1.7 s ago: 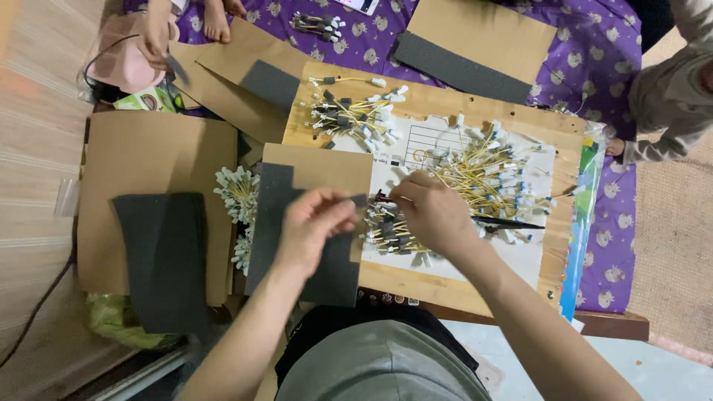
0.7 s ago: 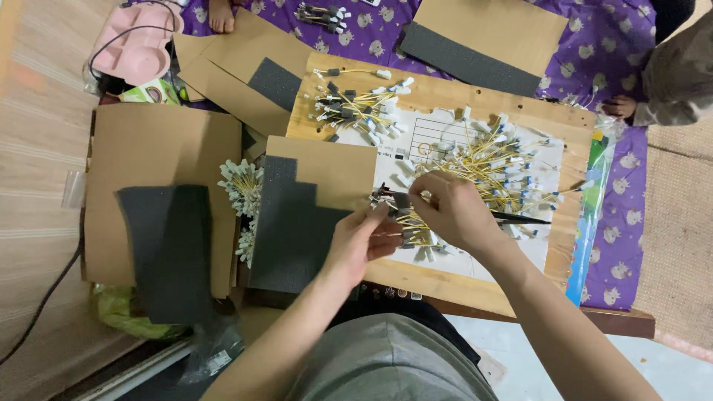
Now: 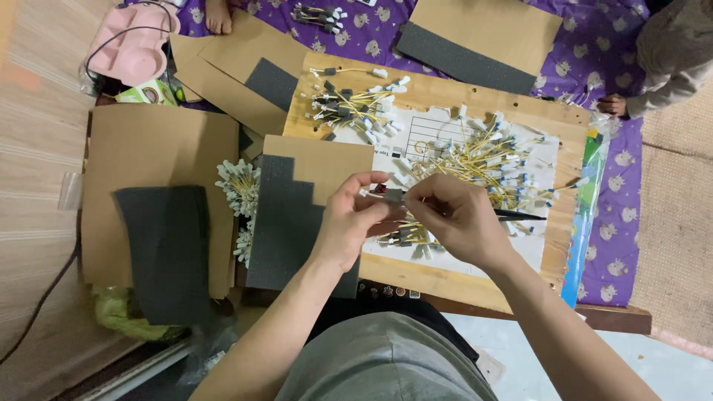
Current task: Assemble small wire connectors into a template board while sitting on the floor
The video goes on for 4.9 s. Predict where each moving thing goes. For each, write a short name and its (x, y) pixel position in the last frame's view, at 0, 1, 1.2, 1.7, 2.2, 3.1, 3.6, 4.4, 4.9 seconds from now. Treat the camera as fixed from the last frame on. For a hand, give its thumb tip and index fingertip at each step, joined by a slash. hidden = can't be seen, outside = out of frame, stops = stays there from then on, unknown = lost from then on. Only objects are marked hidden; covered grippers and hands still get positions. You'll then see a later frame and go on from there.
small dark gray foam strip: (393, 196) (394, 218) hidden hidden hidden hidden hidden hidden hidden
small dark gray foam strip: hidden hidden hidden (286, 170) (280, 184) (394, 200) stops
yellow wire with white connectors: (403, 198) (406, 219) hidden hidden hidden hidden hidden hidden hidden
yellow wire with white connectors: hidden hidden hidden (494, 158) (407, 191) (403, 193) (406, 194) (408, 195) (413, 197)
left hand: (391, 206)/(387, 177) (401, 222)/(403, 212) (337, 189)/(339, 181) (292, 188)/(292, 161) (297, 181)/(283, 175) (388, 211)/(384, 207) (397, 203)/(388, 209) (398, 201)/(389, 210) (388, 204)/(388, 215)
right hand: (411, 201)/(407, 198) (479, 167)/(478, 167) (479, 166)/(470, 151) (492, 166)/(499, 168) (402, 194)/(400, 189) (411, 197)/(397, 183) (412, 200)/(405, 189) (414, 198)/(408, 189) (408, 190)/(412, 189)

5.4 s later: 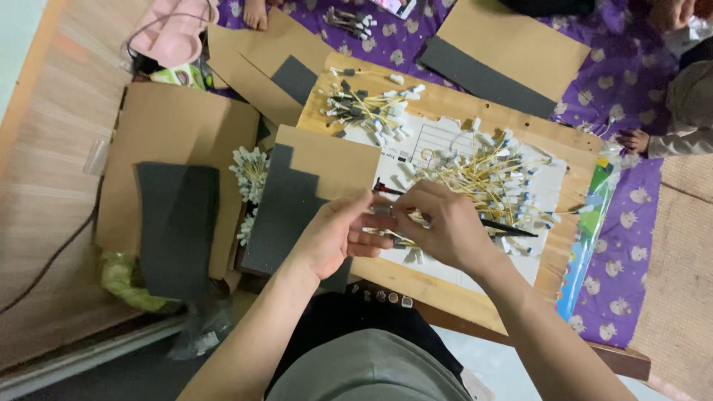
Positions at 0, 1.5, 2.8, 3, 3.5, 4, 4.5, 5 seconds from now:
small dark gray foam strip: hidden hidden (301, 184) (311, 173) (331, 180) stops
yellow wire with white connectors: (393, 211) (403, 221) hidden hidden hidden hidden hidden hidden
yellow wire with white connectors: hidden hidden (473, 146) (455, 146) (390, 181) (389, 177) (410, 175) (414, 174)
left hand: (369, 190)/(389, 201) (398, 225)/(402, 216) (309, 200)/(299, 181) (313, 177)/(303, 172) (332, 189)/(319, 186) stops
right hand: (393, 214)/(398, 212) (470, 178)/(468, 166) (470, 154)/(475, 148) (459, 153)/(457, 146) (393, 187)/(393, 183) (394, 186)/(390, 179) (414, 168)/(415, 169) (423, 175)/(422, 175)

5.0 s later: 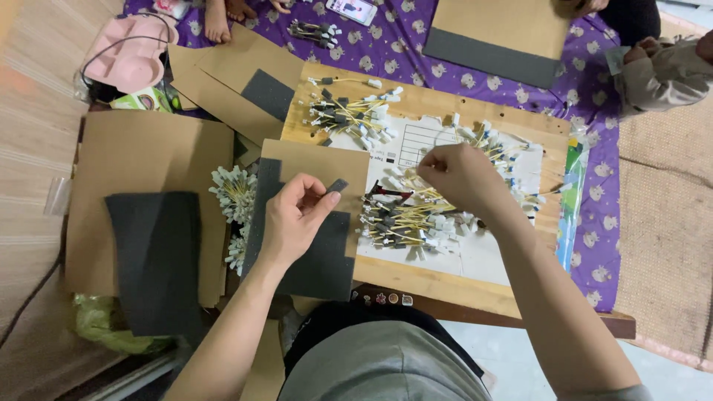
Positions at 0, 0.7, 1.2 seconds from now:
small dark gray foam strip: (335, 187) (386, 203) (390, 199)
yellow wire with white connectors: (413, 174) (395, 193) (398, 191)
left hand: (335, 196)/(322, 199) (385, 208)/(376, 212) (396, 194)/(383, 204)
right hand: (423, 173)/(421, 174) (404, 198)/(401, 184) (405, 199)/(400, 184)

